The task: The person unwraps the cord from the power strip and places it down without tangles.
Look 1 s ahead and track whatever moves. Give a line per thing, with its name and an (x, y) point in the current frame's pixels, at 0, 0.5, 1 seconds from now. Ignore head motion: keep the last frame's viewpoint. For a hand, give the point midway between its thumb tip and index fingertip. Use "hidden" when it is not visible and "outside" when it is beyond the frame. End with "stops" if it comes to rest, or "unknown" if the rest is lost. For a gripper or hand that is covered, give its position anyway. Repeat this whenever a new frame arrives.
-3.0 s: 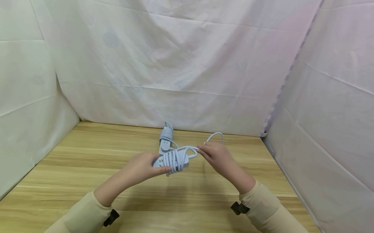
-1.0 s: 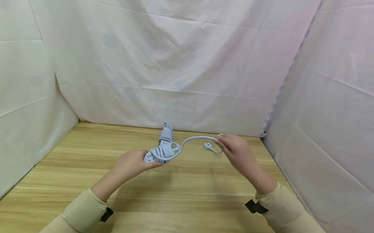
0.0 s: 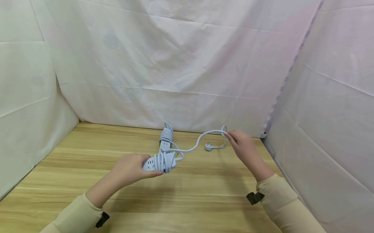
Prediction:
white power strip with cord: (154, 164) (153, 162) (154, 154)
left hand: (153, 173) (154, 171) (157, 162)
right hand: (226, 137) (225, 144) (222, 156)

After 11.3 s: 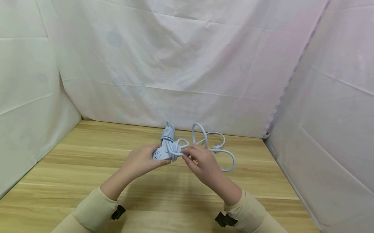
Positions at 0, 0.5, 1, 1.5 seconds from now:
left hand: (166, 157) (168, 166) (166, 166) (162, 161)
right hand: (181, 157) (183, 151) (193, 147) (193, 152)

